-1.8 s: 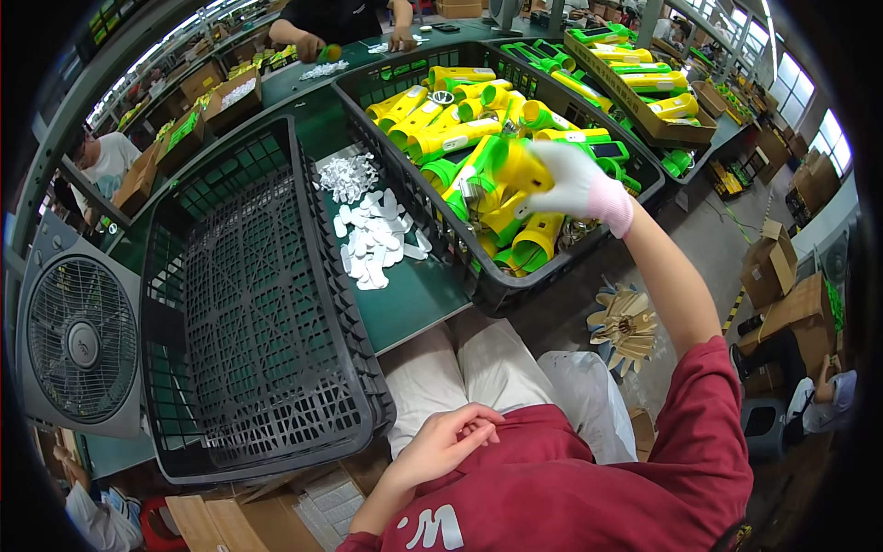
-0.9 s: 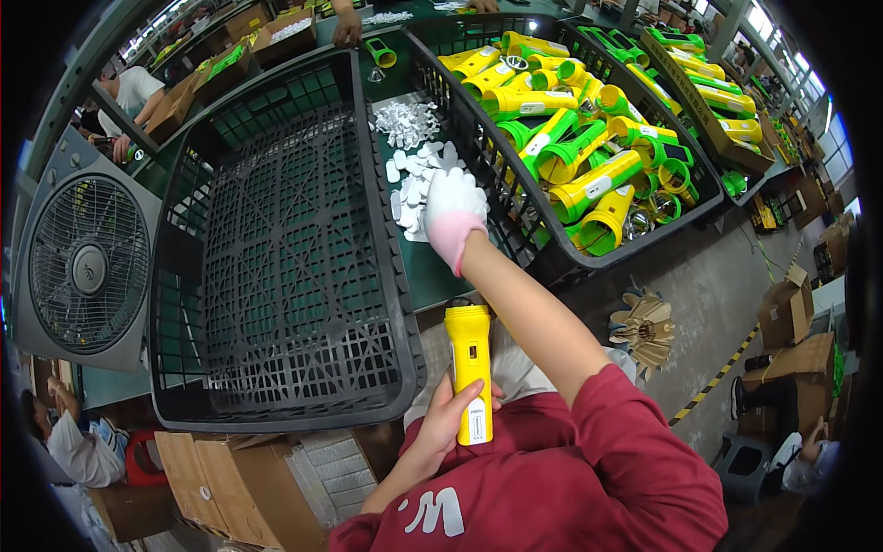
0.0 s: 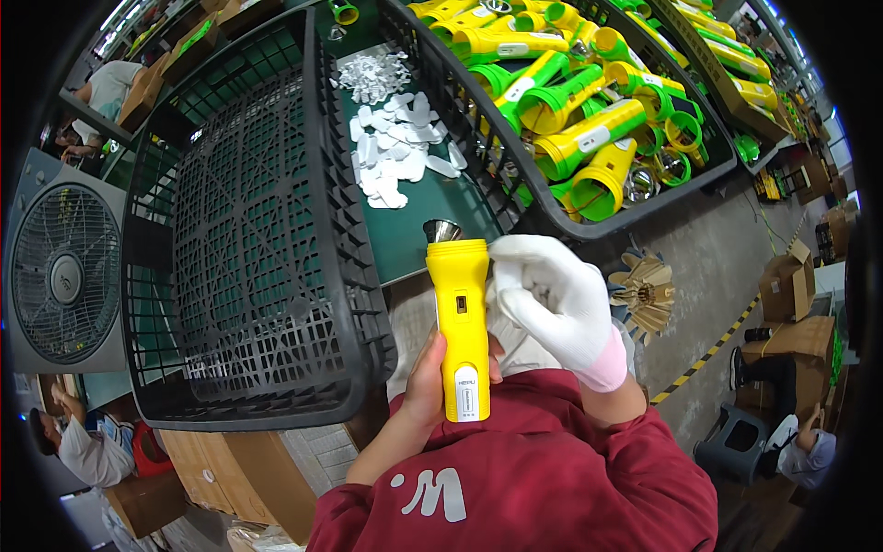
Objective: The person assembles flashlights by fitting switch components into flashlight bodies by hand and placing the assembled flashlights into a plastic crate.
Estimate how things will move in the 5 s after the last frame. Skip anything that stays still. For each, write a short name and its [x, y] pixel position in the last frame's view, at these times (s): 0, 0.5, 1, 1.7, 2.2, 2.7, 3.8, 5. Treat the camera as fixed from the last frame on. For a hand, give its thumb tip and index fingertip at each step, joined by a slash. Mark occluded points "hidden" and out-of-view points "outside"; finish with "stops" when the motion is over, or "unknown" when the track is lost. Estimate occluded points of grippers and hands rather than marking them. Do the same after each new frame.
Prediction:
yellow and green flashlight: [462, 328] [499, 329] [499, 322] [492, 325] [497, 330] [499, 337] [482, 351] [501, 394]
white oval plastic plate: [493, 291] [543, 306] [524, 324] [533, 316] [516, 332] [516, 341] [491, 346] [503, 405]
left hand: [433, 329]/[477, 322] [516, 371]/[505, 308] [520, 351]/[499, 284] [512, 355]/[498, 294] [514, 354]/[502, 296] [512, 362]/[506, 303] [498, 357]/[483, 295] [517, 393]/[522, 358]
right hand: [506, 301]/[494, 248] [559, 302]/[554, 281] [547, 321]/[538, 305] [547, 319]/[549, 313] [532, 325]/[524, 312] [533, 341]/[530, 329] [507, 334]/[508, 276] [517, 377]/[517, 356]

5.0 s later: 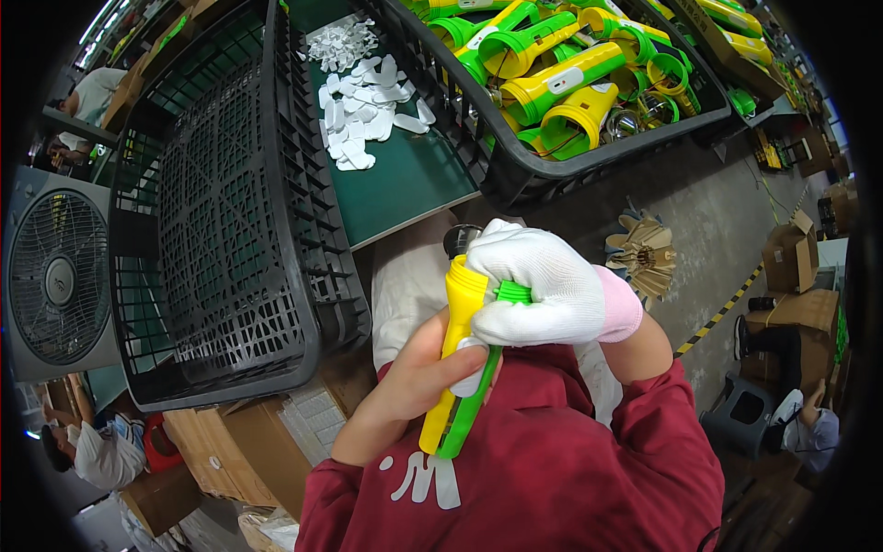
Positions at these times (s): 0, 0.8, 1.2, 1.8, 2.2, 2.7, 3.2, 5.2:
yellow and green flashlight: [466, 353] [477, 353] [434, 354] [442, 347] [407, 349] [408, 323] [423, 328] [445, 321]
white oval plastic plate: [469, 366] [475, 346] [451, 365] [445, 336] [396, 338] [391, 315] [408, 317] [426, 328]
left hand: [482, 351]/[497, 315] [513, 359]/[509, 319] [394, 336]/[469, 320] [413, 297]/[472, 309] [392, 325]/[436, 328] [384, 288]/[444, 315] [405, 288]/[458, 316] [397, 301]/[469, 281]
right hand: [479, 332]/[482, 309] [460, 315]/[462, 293] [490, 327]/[480, 258] [475, 274]/[462, 256] [368, 162]/[362, 156] [332, 59]/[336, 59] [341, 53]/[345, 51] [491, 324]/[484, 309]

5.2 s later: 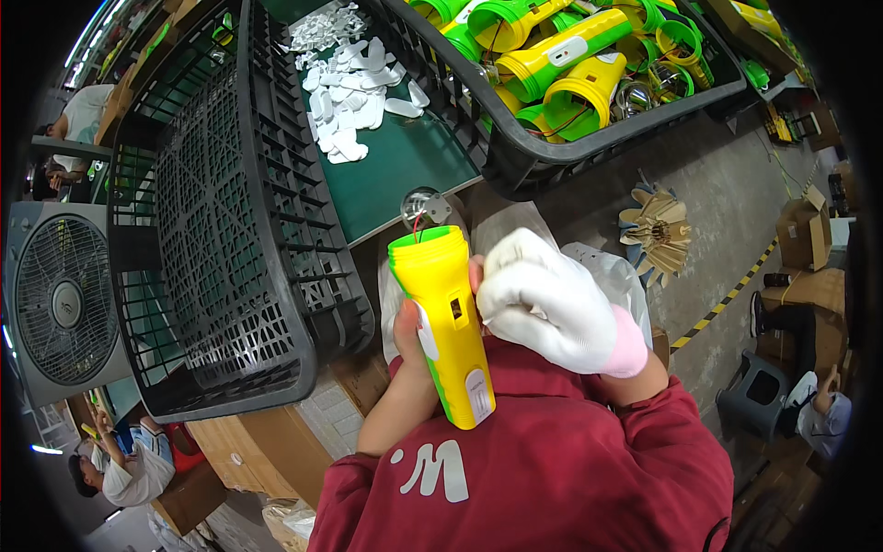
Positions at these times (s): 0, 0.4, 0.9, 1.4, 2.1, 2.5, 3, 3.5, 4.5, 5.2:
yellow and green flashlight: [447, 324] [450, 293] [462, 296] [464, 299] [468, 315] [473, 337] [362, 439] [332, 378] [220, 399] [209, 338]
white oval plastic plate: [426, 333] [437, 318] [448, 315] [449, 321] hidden hidden hidden hidden hidden hidden
small white switch slider: [486, 326] [477, 303] [476, 295] [479, 300] [484, 321] [458, 332] [414, 350] [353, 373] [249, 419] hidden
left hand: [392, 308]/[472, 277] [400, 302]/[455, 229] [404, 274]/[450, 231] [417, 293]/[487, 272] [421, 327]/[493, 290] [434, 368]/[487, 309] [320, 527]/[345, 330] [281, 405]/[348, 305] [244, 441]/[226, 354] [190, 342]/[188, 346]
right hand: [495, 327]/[487, 313] [484, 314]/[482, 301] [486, 307]/[487, 289] [483, 303]/[477, 233] [481, 329]/[478, 251] [481, 362]/[465, 271] [411, 449]/[319, 360] [356, 388]/[295, 279] [298, 424]/[210, 298] [365, 139]/[376, 117]

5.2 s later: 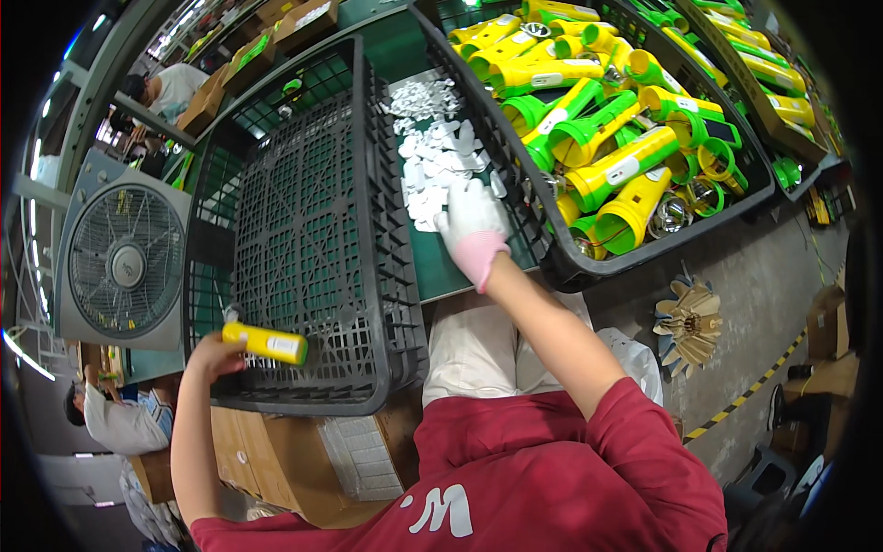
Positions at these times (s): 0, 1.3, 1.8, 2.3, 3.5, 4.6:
yellow and green flashlight: [595, 127] [595, 127] [595, 127] [606, 99] [509, 364] [512, 365]
white oval plastic plate: hidden [431, 293] [517, 364] [504, 338] [546, 338] [514, 354]
left hand: [247, 341]/[242, 344] [461, 397]/[467, 370] [503, 351]/[516, 346] [497, 334]/[502, 336] [527, 392]/[502, 334] [523, 390]/[504, 317]
right hand: [448, 212]/[460, 195] [458, 317]/[468, 312] [548, 342]/[572, 319] [611, 107]/[606, 86] [548, 344]/[551, 318] [525, 370]/[522, 352]

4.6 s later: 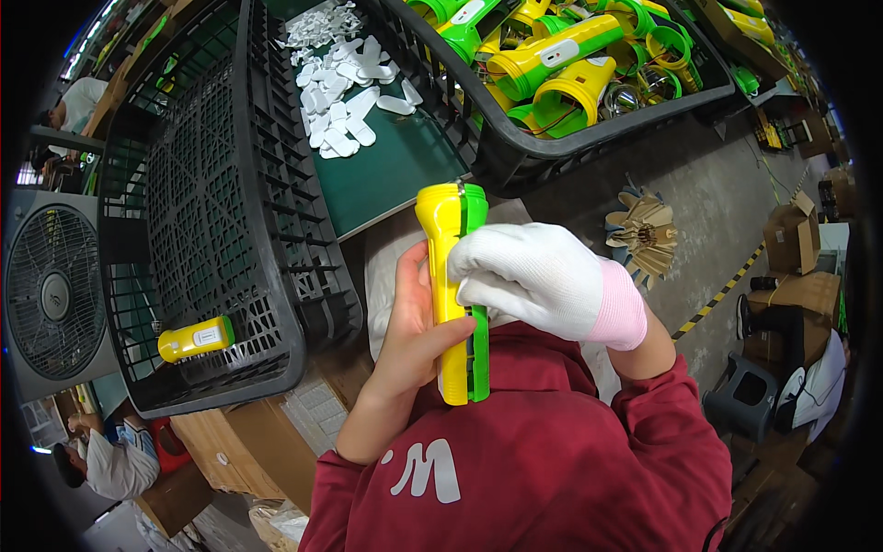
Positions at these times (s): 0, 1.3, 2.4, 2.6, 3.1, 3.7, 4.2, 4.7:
yellow and green flashlight: [458, 293] [472, 326] [437, 318] [443, 318] [434, 314] stops
white oval plastic plate: [457, 276] [477, 327] [451, 299] [455, 302] [451, 303] [453, 302] [450, 296] [446, 297]
left hand: [477, 322]/[437, 236] [483, 310]/[484, 263] [413, 290]/[444, 298] [422, 290]/[458, 305] [416, 292]/[451, 303] [421, 293]/[450, 300] [417, 289]/[445, 296] [411, 290]/[445, 296]
right hand: [475, 295]/[466, 272] [461, 269]/[469, 265] [404, 231]/[417, 228] [331, 75]/[335, 68] [316, 47]/[322, 48] [315, 47]/[320, 44] [307, 50]/[308, 48] [299, 39]/[303, 38]

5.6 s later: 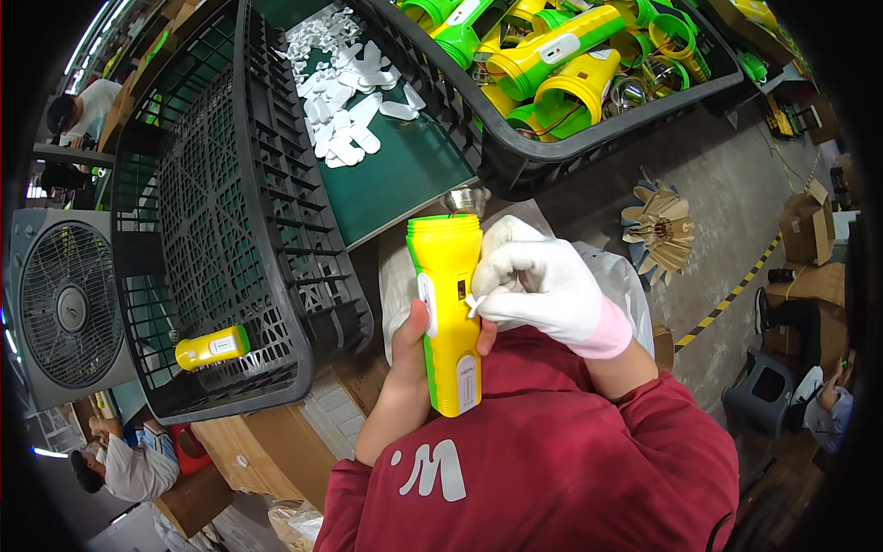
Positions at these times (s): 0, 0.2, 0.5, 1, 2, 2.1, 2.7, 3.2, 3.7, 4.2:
yellow and green flashlight: [447, 312] [447, 313] [450, 314] [455, 324] [410, 393] [388, 405] [170, 326] [193, 322] [166, 328] [166, 328]
yellow and green flashlight: [556, 51] [556, 51] [556, 51] [556, 51] [556, 51] [556, 51] [556, 51] [538, 56] outside [448, 324]
white oval plastic plate: [426, 305] [424, 303] [431, 306] [430, 326] [398, 428] [377, 438] hidden hidden hidden hidden
small white switch slider: [473, 305] [464, 295] [468, 291] [470, 313] [441, 408] [421, 417] hidden hidden hidden hidden
left hand: [396, 303]/[478, 286] [402, 298]/[477, 285] [418, 300]/[484, 286] [422, 333]/[492, 308] [396, 449]/[456, 360] [381, 467]/[440, 370] [148, 307]/[135, 299] [166, 306]/[159, 329] [429, 460]/[422, 394] [457, 325]/[455, 304]
right hand: [486, 302]/[484, 299] [480, 299]/[481, 291] [483, 289]/[480, 262] [463, 318]/[449, 273] [437, 422]/[385, 338] [422, 439]/[363, 350] [558, 218]/[553, 169] [576, 52]/[542, 38] [648, 58]/[641, 2] [382, 161]/[391, 160]

